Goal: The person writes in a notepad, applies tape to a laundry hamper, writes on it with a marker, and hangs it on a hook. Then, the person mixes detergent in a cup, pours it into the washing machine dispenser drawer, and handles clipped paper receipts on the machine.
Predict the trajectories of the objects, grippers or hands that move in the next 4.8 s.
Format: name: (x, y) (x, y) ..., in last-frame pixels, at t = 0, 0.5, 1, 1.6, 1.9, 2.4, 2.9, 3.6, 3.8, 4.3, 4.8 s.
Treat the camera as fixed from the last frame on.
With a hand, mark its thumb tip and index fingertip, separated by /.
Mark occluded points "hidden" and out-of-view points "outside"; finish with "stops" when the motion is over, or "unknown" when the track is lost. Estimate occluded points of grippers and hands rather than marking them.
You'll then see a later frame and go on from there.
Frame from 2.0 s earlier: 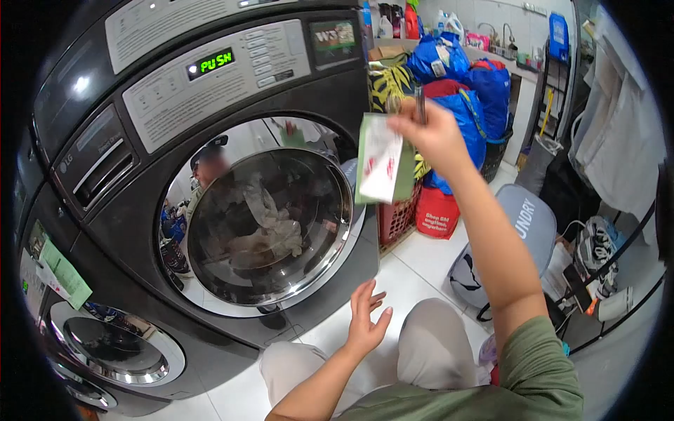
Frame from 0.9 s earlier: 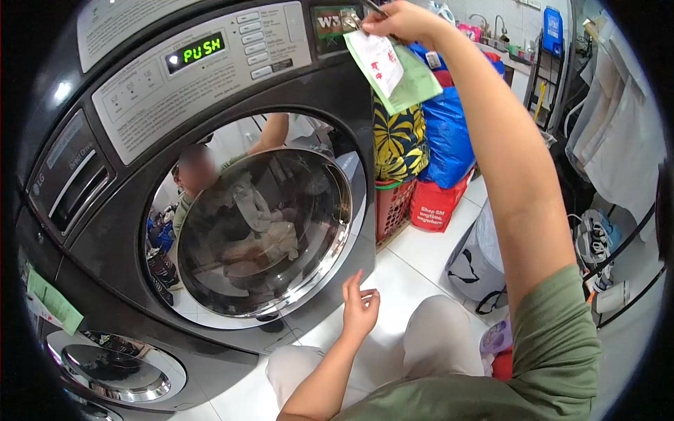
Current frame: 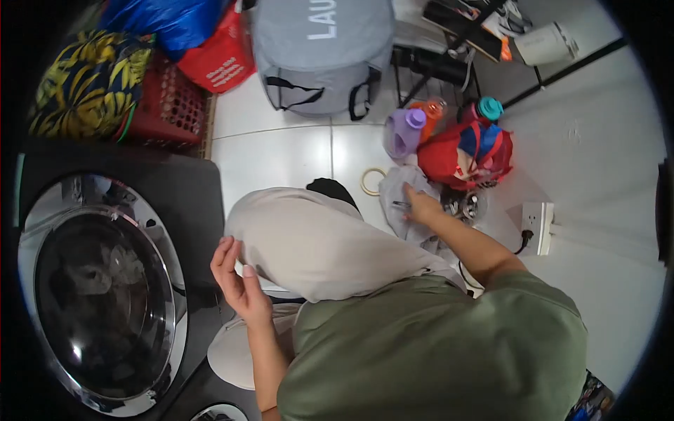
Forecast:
black pen: (402, 205) (429, 168) (417, 172) (405, 177) (399, 180) (263, 251) (262, 196) (289, 171) (290, 181) (279, 192) (277, 193)
pale gray thin bag: (405, 200) (402, 150) (435, 221) (415, 218) (415, 218) hidden hidden hidden hidden hidden hidden
small spiral notepad: hidden hidden (416, 177) (389, 192) (366, 204) (294, 242) (250, 228) (253, 218) (262, 220) (254, 223) (253, 223)
left hand: (245, 265)/(235, 243) (284, 248)/(269, 221) (267, 230)/(264, 206) (259, 248)/(243, 221) (277, 255)/(260, 226) (299, 252)/(283, 223) (250, 241)/(242, 221) (259, 232)/(243, 211) (267, 234)/(249, 210) (266, 243)/(246, 215) (265, 244)/(245, 212)
right hand: (408, 213)/(407, 189) (422, 170)/(431, 162) (468, 249)/(466, 244) (401, 183)/(406, 178) (410, 192)/(411, 180) (281, 242)/(262, 217) (255, 148)/(243, 216) (231, 187)/(230, 190) (234, 216)/(239, 209) (230, 222)/(259, 228) (228, 223)/(258, 228)

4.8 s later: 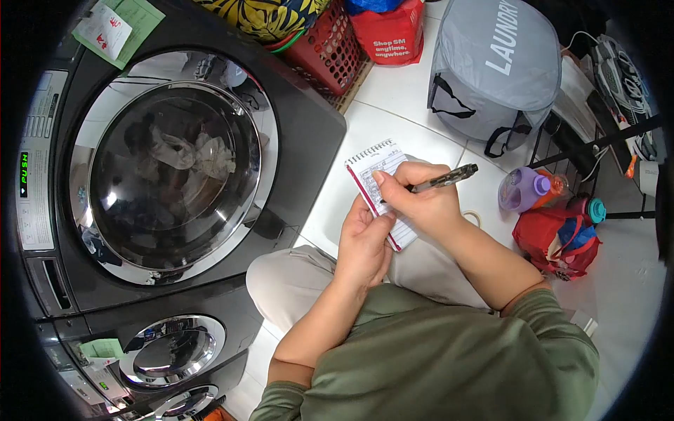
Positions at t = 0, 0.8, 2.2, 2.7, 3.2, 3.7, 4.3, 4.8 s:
black pen: (434, 182) (433, 183) (441, 178) (441, 180) (443, 177) stops
right hand: (378, 180)/(399, 200) (379, 180)/(403, 199) (388, 173)/(409, 195) (388, 175)/(411, 195) (390, 174)/(413, 195) (391, 172)/(414, 195) (399, 168)/(421, 193) (398, 166)/(422, 192)

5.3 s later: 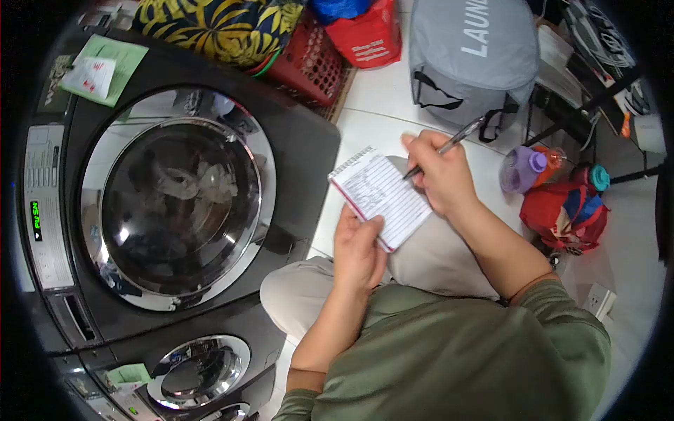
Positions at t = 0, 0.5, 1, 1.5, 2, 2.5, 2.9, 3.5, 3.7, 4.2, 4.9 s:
black pen: (445, 147) (524, 209) hidden hidden hidden hidden hidden hidden hidden hidden hidden
small spiral notepad: (380, 198) (506, 222) (509, 241) hidden hidden hidden hidden hidden hidden hidden hidden
gray collapsible laundry hamper: (474, 61) (474, 61) (474, 61) (474, 61) (474, 61) (474, 61) (474, 61) (474, 61) (474, 61) (474, 61) (442, 22)
left hand: (380, 220)/(372, 188) (427, 225)/(431, 191) (319, 246)/(316, 229) (278, 289)/(276, 276) (270, 303)/(266, 292) (260, 365)/(256, 358) (266, 378)/(263, 373) (261, 349)/(260, 343) (260, 348)/(260, 341) (260, 343)/(260, 336) (259, 278)/(262, 273)
right hand: (404, 147)/(418, 168) (513, 222)/(519, 218) (513, 247)/(517, 246) (484, 226)/(485, 221) (485, 220)/(492, 212) (346, 185)/(341, 172) (156, 163)/(152, 146) (94, 98)/(113, 72) (91, 81)/(104, 77) (90, 72)/(105, 70) (439, 69)/(438, 40)

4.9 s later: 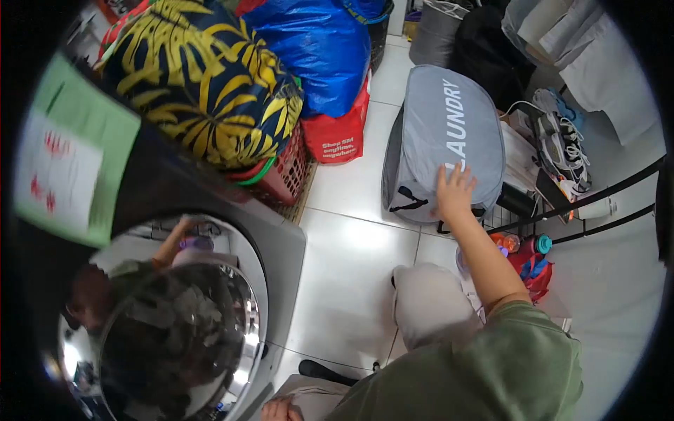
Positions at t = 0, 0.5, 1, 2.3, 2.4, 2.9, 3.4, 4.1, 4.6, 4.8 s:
gray collapsible laundry hamper: (442, 145) (410, 173) (445, 356) (450, 339) (418, 278) (425, 273) (368, 320) (487, 343) (446, 354) (463, 311)
left hand: (292, 408)/(291, 402) (349, 309)/(349, 278) outside (382, 334)/(378, 302) (373, 314)/(349, 288) (438, 314)/(432, 288) (414, 352)/(381, 344) outside/(517, 418) (482, 389)/(491, 382) (365, 420)/outside
right hand: (436, 195)/(439, 168) (456, 97)/(448, 85) (566, 214)/(550, 165) outside/(453, 402) outside/(508, 408) outside (468, 253)/(444, 239) (514, 260)/(485, 234) (510, 343)/(510, 326) (572, 318)/(565, 276)

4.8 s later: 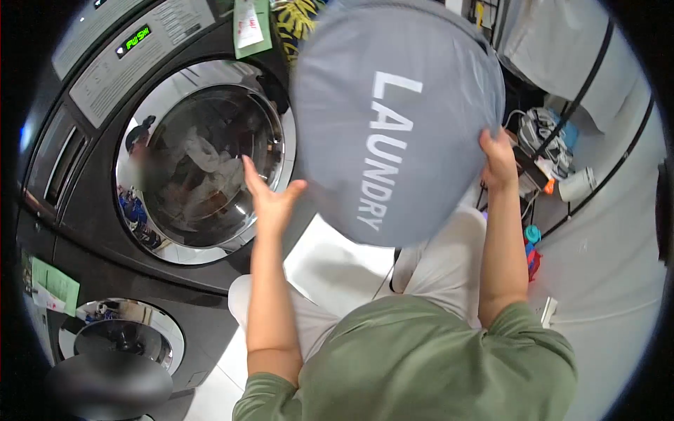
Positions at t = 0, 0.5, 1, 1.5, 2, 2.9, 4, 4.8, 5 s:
gray collapsible laundry hamper: (397, 126) (303, 210) (285, 225) (311, 201) (326, 198) (365, 210) stops
masking tape roll: hidden (453, 281) (453, 281) (444, 283) (463, 215) (370, 201) (338, 239) (293, 246) (296, 248)
left hand: (316, 185)/(254, 156) (254, 239)/(247, 239) (250, 262)/(244, 266) (281, 254)/(264, 240) (298, 236)/(287, 223) (385, 224)/(375, 215) (354, 238)/(351, 237) (329, 248)/(324, 241) (324, 257)/(328, 254)
right hand: (478, 130)/(467, 113) (493, 227)/(492, 221) (456, 285)/(461, 284) (449, 289)/(453, 285) (465, 225)/(467, 228) (409, 209)/(410, 190) (406, 201)/(408, 203) (333, 251)/(332, 238) (338, 261)/(343, 256)

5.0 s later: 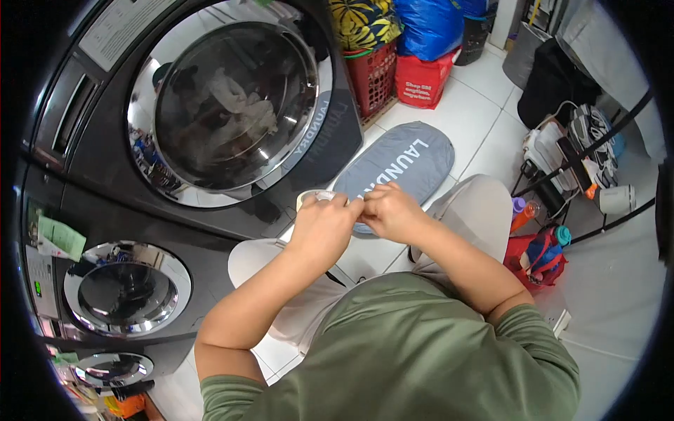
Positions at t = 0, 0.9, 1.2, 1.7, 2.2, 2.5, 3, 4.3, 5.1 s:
gray collapsible laundry hamper: (398, 172) (398, 172) (404, 164) (406, 170) (367, 56) (273, 56) (88, 158) (103, 335) (99, 364)
masking tape roll: (314, 201) (362, 272) (362, 272) (362, 272) (362, 272) hidden hidden hidden hidden
strip of masking tape: hidden (465, 133) (464, 132) (460, 124) (456, 30) outside hidden (79, 345) (71, 324)
left hand: (345, 215)/(350, 211) (379, 268)/(380, 248) (396, 141)/(392, 137) (402, 132)/(397, 136) (298, 91)/(292, 61) (184, 162)/(155, 82) (128, 324)/(54, 185) (113, 364)/(109, 367) (119, 367)/(119, 389)
right hand: (361, 221)/(366, 216) (472, 137)/(473, 120) (472, 142)/(475, 118) (468, 132)/(473, 111) (462, 37)/(485, 11) unknown

